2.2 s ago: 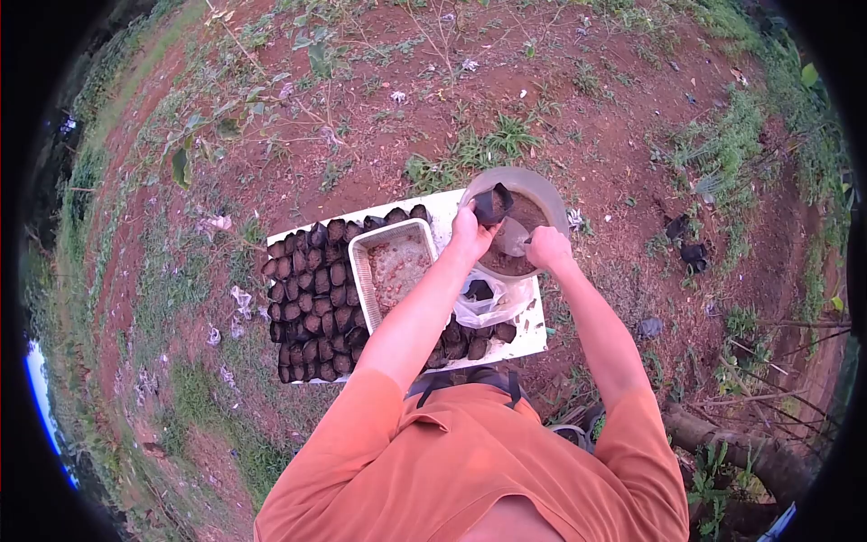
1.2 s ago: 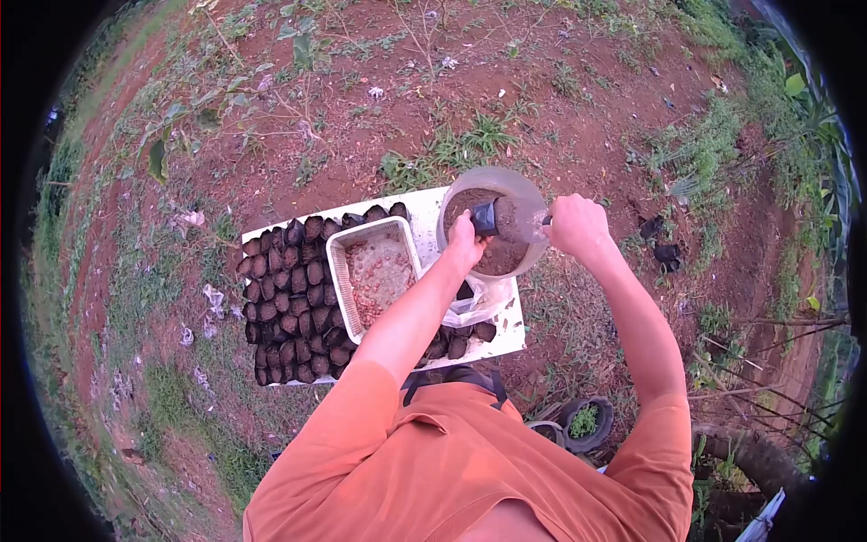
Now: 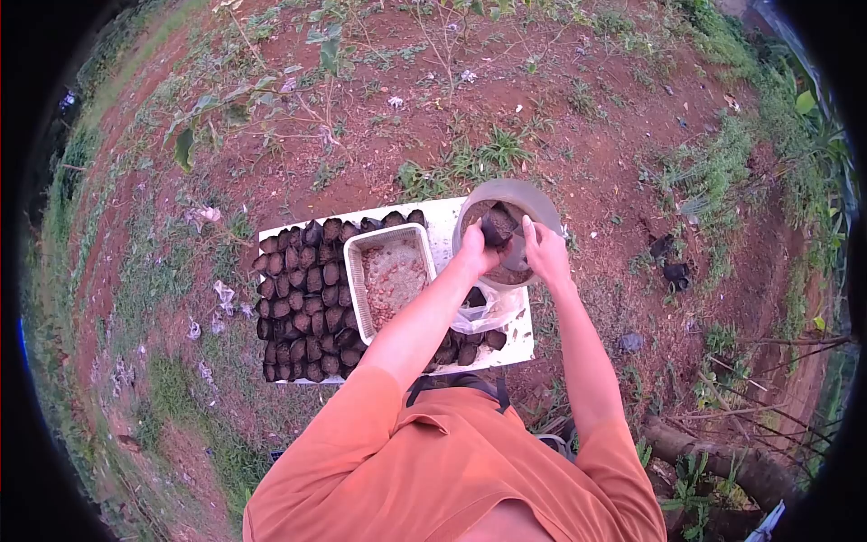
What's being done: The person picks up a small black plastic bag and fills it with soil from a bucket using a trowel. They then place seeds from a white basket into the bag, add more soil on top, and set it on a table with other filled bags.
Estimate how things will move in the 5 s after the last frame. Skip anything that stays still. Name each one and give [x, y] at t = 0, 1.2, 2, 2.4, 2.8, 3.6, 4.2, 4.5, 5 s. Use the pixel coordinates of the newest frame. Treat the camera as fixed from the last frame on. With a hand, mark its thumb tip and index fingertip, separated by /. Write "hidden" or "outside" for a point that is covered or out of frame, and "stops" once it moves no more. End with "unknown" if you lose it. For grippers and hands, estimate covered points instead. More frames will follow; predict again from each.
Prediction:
small black plastic seedling bag: [497, 226] [510, 238] [433, 228] [424, 228] [430, 221] [440, 231] [438, 231] stops
left hand: [487, 219]/[503, 217] [509, 260]/[502, 215] [421, 218]/[415, 220] [411, 216]/[406, 220] [420, 208]/[415, 213] [433, 220]/[429, 216] [429, 220]/[428, 217] [432, 219]/[429, 217] [427, 225]/[424, 220]
right hand: [525, 222]/[529, 229] [529, 228]/[522, 245] [445, 217]/[446, 229] [422, 254]/[438, 248] [421, 254]/[446, 238] [425, 237]/[442, 226] [418, 242]/[434, 238] [429, 240]/[441, 235] [424, 240]/[440, 231]

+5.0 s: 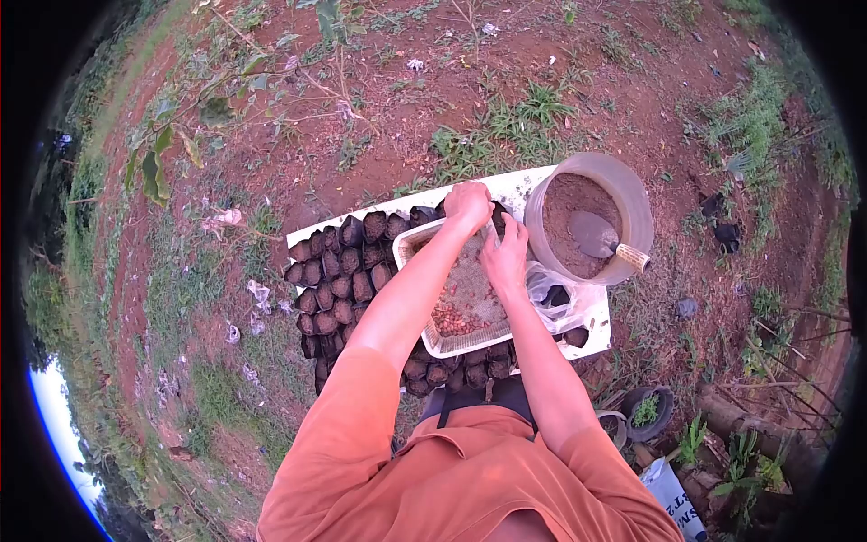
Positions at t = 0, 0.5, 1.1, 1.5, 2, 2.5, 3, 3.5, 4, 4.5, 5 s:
small black plastic seedling bag: hidden hidden hidden hidden [551, 289] [541, 285] [440, 354] [371, 391] [360, 393] [352, 397] [350, 402]
left hand: [490, 209]/[485, 203] [488, 241]/[481, 246] [539, 312]/[534, 299] [550, 293]/[544, 287] [554, 287]/[535, 289] [523, 274]/[514, 277] [415, 363]/[415, 345] [354, 388]/[360, 380] [356, 402]/[358, 386] [340, 407]/[346, 408] [336, 412]/[343, 406]
right hand: [492, 231]/[509, 217] [482, 291]/[486, 278] [557, 331]/[558, 313] [562, 333]/[562, 313] [562, 329]/[563, 300] [546, 318]/[549, 287] [474, 359]/[471, 342] [370, 387]/[395, 396] [361, 399]/[374, 395] [362, 396]/[368, 392] [361, 404]/[368, 402]

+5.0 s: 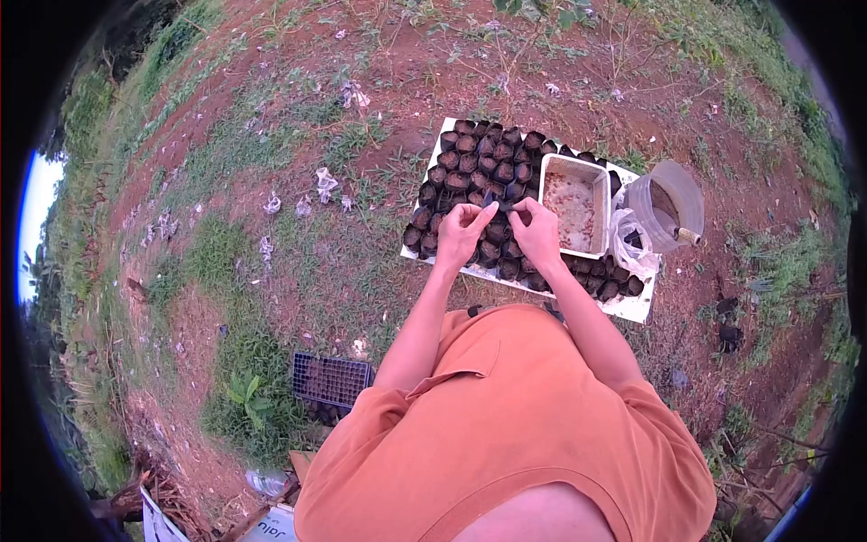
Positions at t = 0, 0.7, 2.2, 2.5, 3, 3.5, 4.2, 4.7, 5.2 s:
small black plastic seedling bag: [503, 206] [502, 206] [531, 200] [558, 199] [605, 209] [641, 226] [655, 198] stops
left hand: [488, 206]/[483, 215] [488, 220]/[476, 221] [510, 207]/[509, 192] [545, 207]/[543, 192] [590, 186]/[598, 197] [634, 204]/[640, 215] [647, 182]/[659, 193] stops
right hand: [513, 211]/[517, 214] [521, 208]/[522, 204] [554, 210]/[549, 190] [573, 210]/[567, 196] [619, 208]/[612, 193] [658, 228]/[653, 212] [682, 230]/[688, 224] [687, 222]/[686, 225] [676, 223]/[678, 226]

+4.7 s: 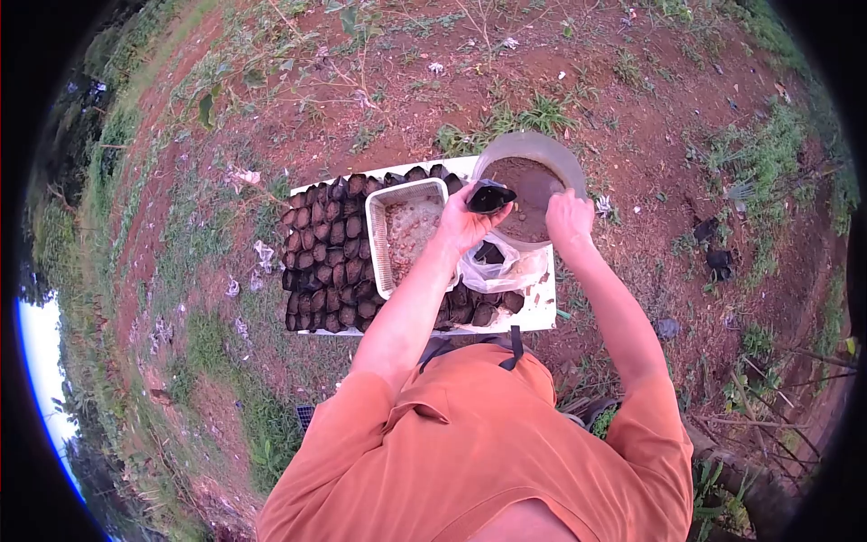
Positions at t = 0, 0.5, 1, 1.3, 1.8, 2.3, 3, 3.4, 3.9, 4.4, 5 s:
small black plastic seedling bag: [489, 198] [487, 204] [487, 199] [489, 193] [507, 185] [509, 189] [517, 184] [513, 184] [524, 188] [526, 191] [531, 185]
metal trowel with wooden handle: [557, 194] [549, 188] [533, 202] [529, 201] [551, 201] [559, 196] [557, 188] [557, 173] [557, 186] [546, 209] [546, 209]
left hand: [473, 182]/[495, 182] [469, 181]/[492, 185] [469, 181]/[488, 182] [467, 178]/[489, 177] [478, 171]/[492, 168] [484, 177]/[490, 179] [496, 168]/[511, 169] [494, 176]/[511, 169] [510, 185]/[522, 173] [512, 184]/[526, 179] [508, 174]/[531, 178]
right hand: [557, 205]/[560, 206] [551, 204]/[558, 205] [536, 205]/[549, 206] [537, 204]/[545, 204] [566, 207]/[573, 207] [590, 203]/[597, 206] [581, 190]/[586, 183] [581, 178]/[591, 170] [567, 199]/[576, 189] [537, 184]/[542, 177] [548, 170]/[554, 171]

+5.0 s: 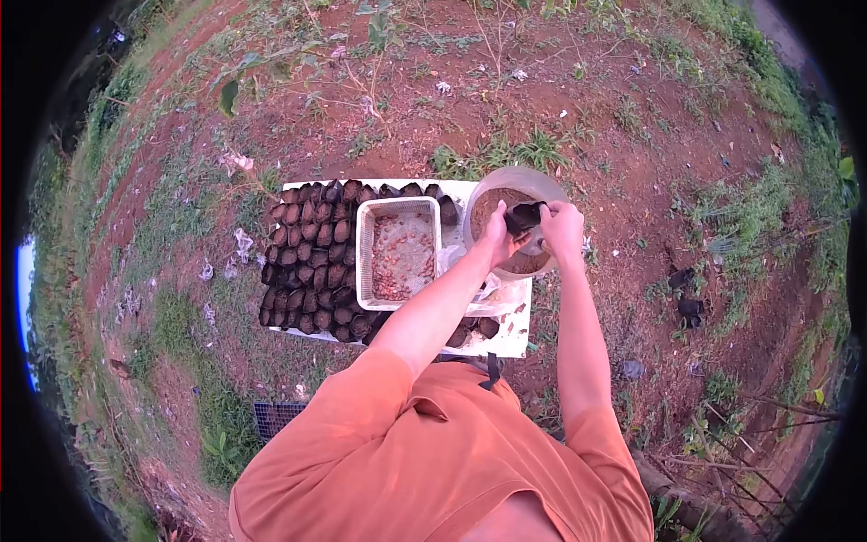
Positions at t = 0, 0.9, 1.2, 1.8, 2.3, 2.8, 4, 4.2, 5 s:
small black plastic seedling bag: [523, 218] [522, 219] [522, 221] [424, 222] [374, 252] [375, 255] [401, 265] [400, 266] [485, 208]
left hand: [502, 204]/[523, 212] [510, 209]/[528, 212] [519, 215]/[531, 215] [416, 216]/[429, 218] [366, 248]/[378, 248] [366, 249]/[379, 247] [389, 251]/[402, 253] [385, 251]/[400, 253] [479, 200]/[496, 202]
right hand: [542, 206]/[547, 208] [527, 225]/[534, 218] [552, 221]/[550, 222] [410, 269]/[413, 270] [395, 297]/[392, 276] [400, 277]/[402, 270] [386, 268]/[390, 262] [382, 261]/[387, 253] [532, 241]/[538, 236]

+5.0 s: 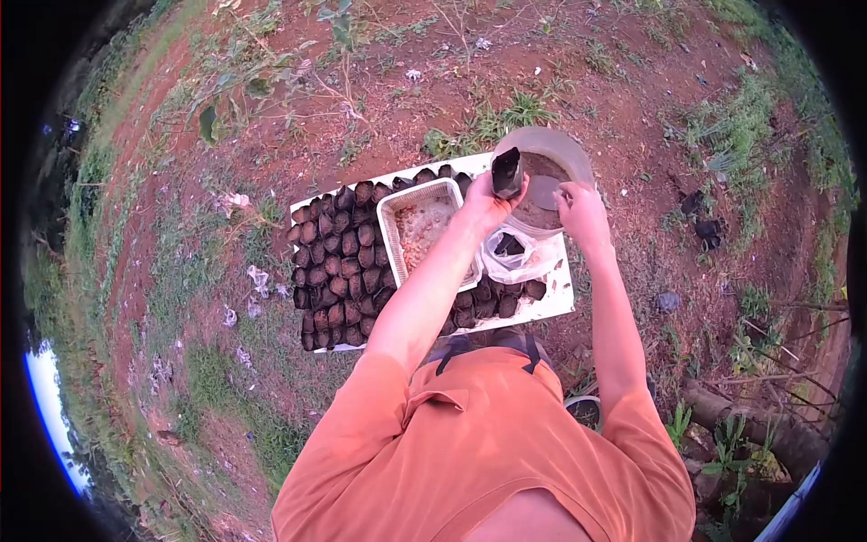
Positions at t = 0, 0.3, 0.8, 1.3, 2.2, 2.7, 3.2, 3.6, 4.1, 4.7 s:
small black plastic seedling bag: [507, 173] [521, 177] [519, 174] [523, 171] [510, 159] [520, 177] [527, 179] stops
metal trowel with wooden handle: [549, 194] [548, 196] [544, 176] [538, 198] [537, 198] [564, 182] [574, 175] [571, 177] [567, 169] [563, 183]
left hand: [499, 168]/[515, 165] [510, 170]/[526, 168] [509, 170]/[527, 172] [511, 164]/[530, 166] [496, 156]/[512, 151] [496, 173]/[509, 175] [506, 169]/[518, 172] [507, 169]/[519, 172] [509, 171]/[521, 170] [515, 157]/[525, 158]
right hand: [561, 194]/[565, 188] [564, 201]/[568, 192] [560, 183]/[563, 183] [552, 200]/[560, 199] [557, 196]/[563, 195] [593, 180]/[595, 178] [608, 172]/[612, 172] [600, 168]/[608, 167] [592, 159]/[599, 151] [582, 176]/[591, 173]

